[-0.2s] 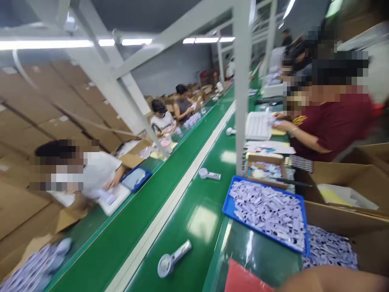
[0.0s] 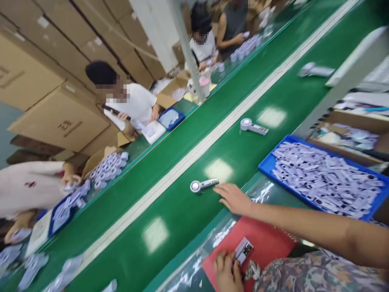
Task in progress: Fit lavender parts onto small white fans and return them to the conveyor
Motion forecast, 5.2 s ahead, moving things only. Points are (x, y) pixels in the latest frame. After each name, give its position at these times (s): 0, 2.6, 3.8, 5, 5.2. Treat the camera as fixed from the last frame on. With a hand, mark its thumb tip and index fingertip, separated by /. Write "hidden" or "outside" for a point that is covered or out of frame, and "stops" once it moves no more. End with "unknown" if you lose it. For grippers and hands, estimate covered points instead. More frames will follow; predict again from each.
small white fan: hidden (120, 290) (233, 273) (234, 273) (231, 266)
lavender handle cover: hidden (245, 266) (238, 266) (236, 268) (234, 262)
right hand: (221, 203)/(214, 194) (245, 265)/(244, 263) (238, 264)/(240, 264) (241, 267)/(234, 265) (238, 262)/(233, 261)

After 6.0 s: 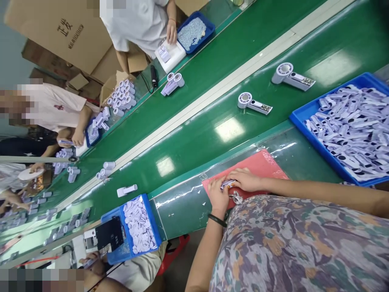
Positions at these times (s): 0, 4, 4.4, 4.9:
small white fan: (225, 185) (317, 70) stops
lavender handle cover: (228, 183) (323, 73) stops
left hand: (225, 186)/(225, 176) (231, 172)/(230, 169) (229, 178)/(231, 176) (229, 179)/(232, 175)
right hand: (230, 181)/(226, 180) (232, 170)/(237, 170) (233, 173)/(234, 173) (232, 173)/(234, 174)

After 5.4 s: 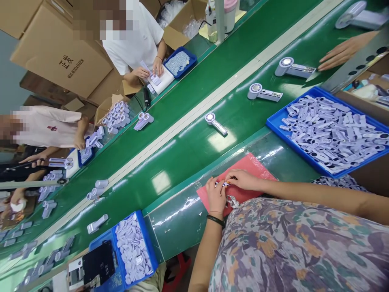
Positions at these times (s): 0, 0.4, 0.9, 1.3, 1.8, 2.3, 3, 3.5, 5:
small white fan: (221, 185) (228, 191) (227, 190) (229, 190) (227, 188) (229, 180) (193, 138) (198, 134) (198, 134)
lavender handle cover: (226, 184) (231, 188) (230, 187) (231, 188) (230, 187) (232, 179) (197, 141) (202, 136) (202, 136)
left hand: (223, 187)/(225, 182) (229, 193)/(229, 186) (229, 191)/(229, 185) (230, 193)/(229, 185) (228, 192)/(228, 185) (227, 188)/(225, 179) (196, 147)/(198, 140) (221, 190)/(223, 181) (223, 193)/(226, 181)
right hand: (225, 181)/(227, 182) (233, 190)/(227, 185) (232, 187)/(227, 184) (233, 189)/(227, 184) (232, 188)/(227, 183) (263, 163)/(255, 160) (321, 146)/(328, 136) (320, 138)/(328, 122) (326, 125)/(329, 118)

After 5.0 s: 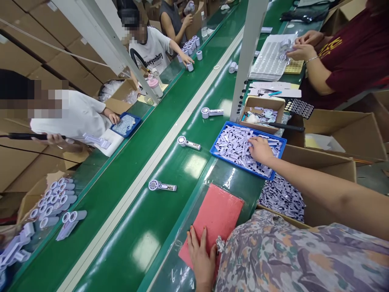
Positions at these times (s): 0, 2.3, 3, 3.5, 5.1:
small white fan: hidden outside (206, 228) (203, 236) (168, 208)
lavender handle cover: (250, 144) (219, 201) (214, 201) (208, 225) (174, 207)
left hand: (208, 246)/(205, 229) outside (206, 238)/(200, 233) (207, 239)/(202, 235) (160, 213)/(165, 207)
right hand: (249, 146)/(247, 141) (198, 221)/(202, 216) (212, 209)/(207, 210) (203, 233)/(206, 231) (233, 169)/(229, 167)

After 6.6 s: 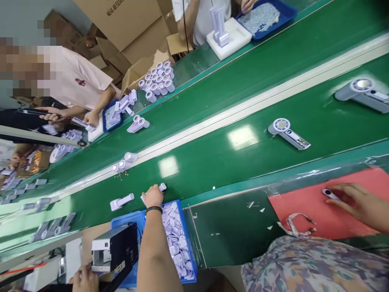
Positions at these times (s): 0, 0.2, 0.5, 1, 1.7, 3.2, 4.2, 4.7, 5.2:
small white fan: hidden (197, 182) (333, 194) (327, 198) (313, 197) (280, 171) (278, 130) stops
small white fan: (122, 201) (122, 201) (122, 201) (122, 201) (122, 201) (122, 201) (122, 201) (145, 197) (179, 185)
lavender handle cover: hidden (325, 194) (331, 186) (312, 189) (301, 192) (283, 173) (289, 133) stops

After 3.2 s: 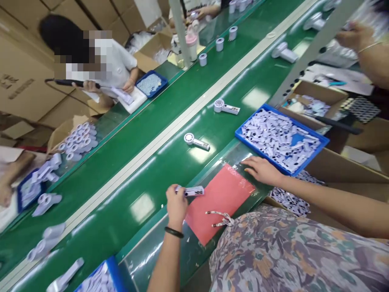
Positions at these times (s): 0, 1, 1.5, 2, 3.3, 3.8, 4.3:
small white fan: (190, 191) (189, 156) stops
small white fan: (66, 276) (66, 276) (69, 278) (102, 247) (203, 207) (202, 207) (205, 209)
lavender handle cover: (194, 191) (192, 158) stops
lavender handle cover: hidden hidden hidden (216, 184) (209, 200) stops
left hand: (182, 197)/(186, 190) (152, 244)/(155, 232) (78, 285)/(75, 273) (107, 250)/(103, 247) (210, 209)/(200, 202) (205, 207)/(205, 203) (210, 209)/(208, 205)

